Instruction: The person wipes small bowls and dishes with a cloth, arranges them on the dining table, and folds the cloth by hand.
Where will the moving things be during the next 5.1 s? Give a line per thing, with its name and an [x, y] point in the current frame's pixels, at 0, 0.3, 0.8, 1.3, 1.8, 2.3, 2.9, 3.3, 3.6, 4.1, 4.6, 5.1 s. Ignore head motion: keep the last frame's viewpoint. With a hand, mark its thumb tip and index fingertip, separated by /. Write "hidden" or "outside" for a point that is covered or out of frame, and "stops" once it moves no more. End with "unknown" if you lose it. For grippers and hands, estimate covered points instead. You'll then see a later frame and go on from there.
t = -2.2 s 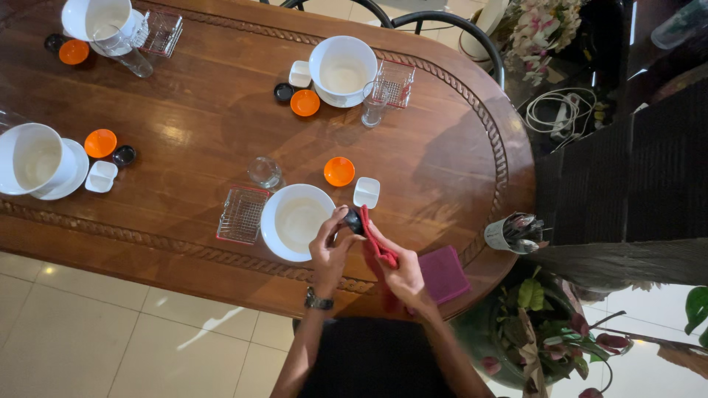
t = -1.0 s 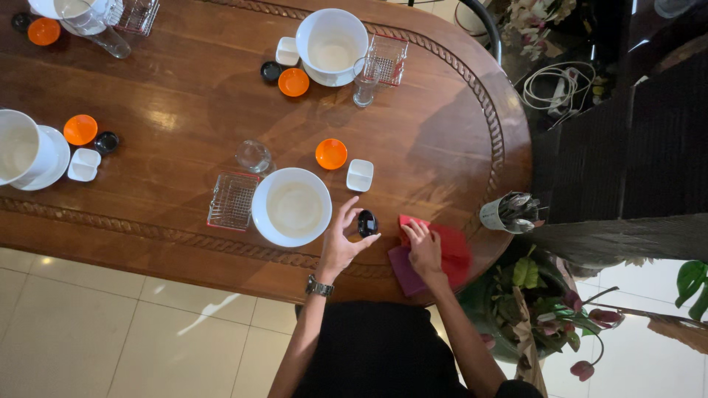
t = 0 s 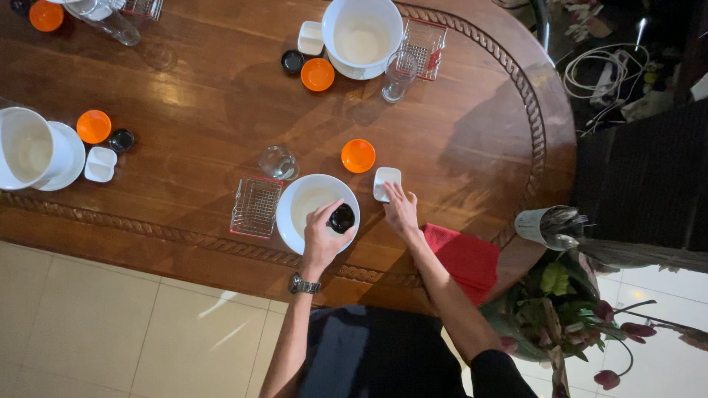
small black bowl: [341, 218] [344, 223] [350, 235] [380, 214] [413, 195] [413, 192] [413, 192] [410, 193] [402, 195] [406, 194] [406, 194] [394, 196]
white divided sauce dish: [387, 184] [379, 210] [376, 223] [377, 230] [377, 230] [377, 230] [369, 227] [371, 226] [371, 226] [372, 225] stops
small orange bowl: [357, 156] [357, 156] [357, 156] [357, 156] [360, 153] [360, 155] [369, 175] [370, 179] stops
left hand: [354, 228]/[342, 200] [357, 232]/[345, 204] [362, 245]/[352, 217] [387, 228]/[382, 194] [366, 168]/[366, 146] [361, 180]/[371, 141] [366, 195]/[380, 161] [371, 188]/[377, 164] [373, 179]/[379, 160] [382, 257]/[382, 227] [374, 256]/[376, 226] [372, 253]/[376, 223]
right hand: [386, 207]/[385, 183] [378, 228]/[376, 210] [374, 242]/[373, 225] [396, 212]/[388, 205] [422, 192]/[424, 185] [380, 231]/[388, 198] [368, 246]/[376, 206] [400, 211]/[414, 180] [400, 209]/[409, 179] [388, 211]/[370, 188] [383, 215]/[369, 193] [396, 208]/[395, 177]

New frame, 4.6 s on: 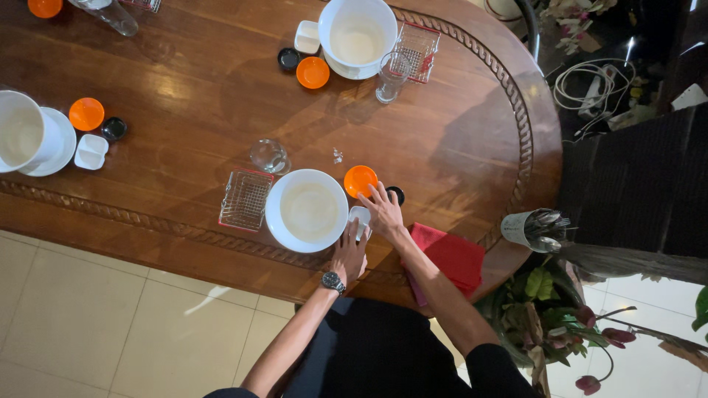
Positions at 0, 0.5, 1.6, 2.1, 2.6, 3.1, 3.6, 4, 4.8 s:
small black bowl: [395, 196] [384, 197] hidden [377, 199] [383, 202] stops
red cloth: [449, 260] [449, 260] [449, 260] [449, 260] [449, 260] [449, 260] [448, 261] [457, 247] [448, 240]
left hand: [362, 256]/[365, 226] [361, 253]/[365, 222] [360, 251]/[366, 224] [359, 251]/[366, 224] [360, 252]/[368, 225] [399, 257]/[393, 241] [417, 265]/[410, 253] [416, 260]/[405, 253] [412, 243]/[402, 244]
right hand: [372, 215]/[359, 193] [386, 209]/[386, 178] [368, 192]/[360, 166] [384, 209]/[382, 176] [384, 213]/[386, 184] [412, 260]/[423, 242] [429, 271]/[433, 264] [476, 203]/[478, 195] [459, 252]/[467, 246]

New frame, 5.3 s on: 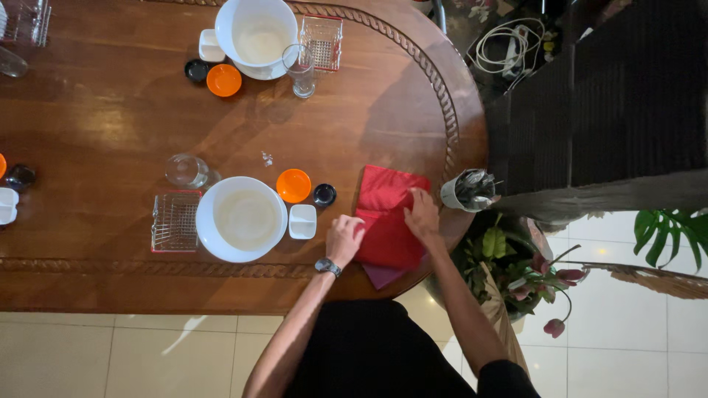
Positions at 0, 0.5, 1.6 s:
red cloth: [391, 218] [390, 220] [407, 232]
left hand: [363, 230]/[361, 224] [373, 249]/[378, 234] [368, 229]/[376, 227]
right hand: [405, 209]/[411, 189] [397, 198]/[393, 182] [404, 235]/[401, 215]

